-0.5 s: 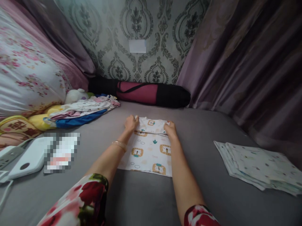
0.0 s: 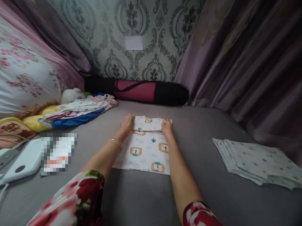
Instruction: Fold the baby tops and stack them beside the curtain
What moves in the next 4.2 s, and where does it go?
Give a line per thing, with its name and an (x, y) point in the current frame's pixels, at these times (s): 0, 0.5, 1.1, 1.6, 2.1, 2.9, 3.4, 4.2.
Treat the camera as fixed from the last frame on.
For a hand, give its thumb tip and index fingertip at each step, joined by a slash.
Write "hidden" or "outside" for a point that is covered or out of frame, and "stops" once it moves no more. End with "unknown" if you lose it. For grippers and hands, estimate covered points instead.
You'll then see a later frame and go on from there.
white baby top with orange lion print: (147, 143) (146, 143) (148, 143) (148, 143) (148, 143) (148, 145) (149, 144) (149, 153)
left hand: (134, 116)/(132, 118) (134, 115)/(131, 117) (145, 124)/(141, 118) (139, 123)/(138, 118) (137, 134)/(136, 124) (129, 172)/(131, 172) (132, 165)/(132, 161) (100, 170)/(113, 171)
right hand: (164, 122)/(163, 118) (167, 123)/(166, 119) (149, 126)/(151, 120) (162, 126)/(166, 121) (164, 141)/(168, 129) (181, 178)/(173, 177) (178, 171)/(170, 168) (199, 185)/(184, 182)

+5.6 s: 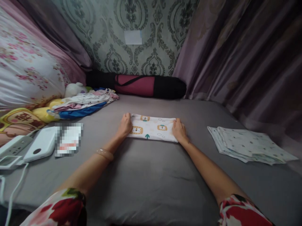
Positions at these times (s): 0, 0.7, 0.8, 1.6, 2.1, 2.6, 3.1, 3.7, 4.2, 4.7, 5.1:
left hand: (128, 121)/(131, 117) (131, 119)/(130, 116) (139, 123)/(138, 120) (147, 129)/(147, 122) (143, 129)/(142, 121) (137, 128)/(136, 120) (134, 126)/(134, 120) (125, 124)/(130, 118) (124, 122)/(128, 117) (125, 119)/(128, 117) (130, 121)/(132, 117)
right hand: (175, 121)/(175, 121) (176, 122)/(176, 122) (167, 122)/(166, 121) (153, 128)/(152, 121) (155, 128)/(154, 122) (163, 127)/(165, 121) (164, 126)/(168, 121) (147, 128)/(148, 121) (137, 126)/(140, 120) (124, 126)/(127, 118) (139, 122)/(139, 116)

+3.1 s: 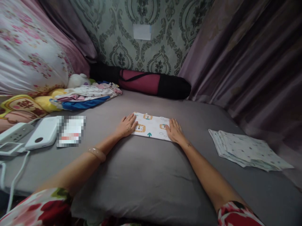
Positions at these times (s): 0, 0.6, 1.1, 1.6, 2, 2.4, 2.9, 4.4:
left hand: (137, 122)/(137, 116) (128, 120)/(133, 114) (127, 117)/(131, 113) (129, 114)/(131, 113) (133, 117)/(135, 114) (138, 122)/(138, 118) (150, 124)/(150, 118) (146, 117)/(147, 114)
right hand: (167, 125)/(170, 120) (150, 125)/(151, 119) (140, 123)/(143, 117) (127, 121)/(130, 114) (142, 119)/(143, 113) (148, 124)/(149, 117) (154, 126)/(154, 120) (165, 119)/(163, 117)

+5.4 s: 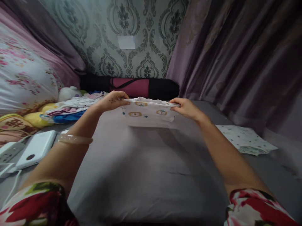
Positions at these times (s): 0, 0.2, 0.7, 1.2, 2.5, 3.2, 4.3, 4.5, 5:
white baby top with orange lion print: (149, 110) (148, 125) (147, 136) stops
left hand: (130, 105)/(129, 103) (125, 126)/(128, 124) (136, 136)/(138, 134) (147, 135)/(147, 127) (134, 132)/(132, 126) (149, 140)/(147, 131) (144, 140)/(141, 131) (143, 140)/(141, 130) (134, 132)/(132, 126)
right hand: (171, 109)/(168, 107) (172, 127)/(166, 127) (158, 137)/(154, 133) (149, 135)/(147, 126) (161, 133)/(164, 126) (153, 137)/(152, 129) (152, 139)/(151, 130) (152, 139)/(151, 130) (160, 130)/(163, 124)

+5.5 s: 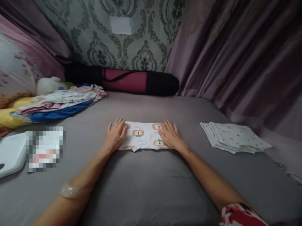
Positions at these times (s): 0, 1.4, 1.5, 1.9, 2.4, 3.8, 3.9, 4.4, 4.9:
white baby top with orange lion print: (144, 136) (144, 136) (144, 136) (144, 136) (147, 135) (144, 134) (150, 132) (225, 129) (228, 133)
left hand: (126, 127)/(126, 121) (110, 122)/(116, 121) (111, 122)/(116, 121) (114, 122)/(118, 121) (126, 130)/(125, 126) (134, 125)/(129, 126) unknown
right hand: (159, 131)/(160, 123) (121, 133)/(123, 124) (116, 134)/(119, 124) (120, 131)/(121, 123) (171, 129)/(169, 126) (172, 136)/(171, 136) (181, 135)/(178, 135) (264, 130)/(260, 130) (270, 135)/(268, 136)

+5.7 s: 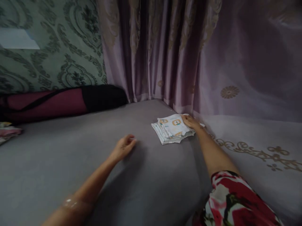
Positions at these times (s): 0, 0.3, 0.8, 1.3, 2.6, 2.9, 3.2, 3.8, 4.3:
left hand: (136, 140)/(135, 139) (85, 151)/(85, 149) (70, 155)/(71, 156) (67, 155)/(71, 153) unknown
right hand: (182, 115)/(183, 115) (170, 119)/(172, 116) (160, 123)/(159, 118) (113, 148)/(113, 140) (58, 194)/(64, 176) (57, 194)/(63, 176) (57, 194)/(63, 176) (58, 194)/(63, 176) (65, 175)/(62, 166)

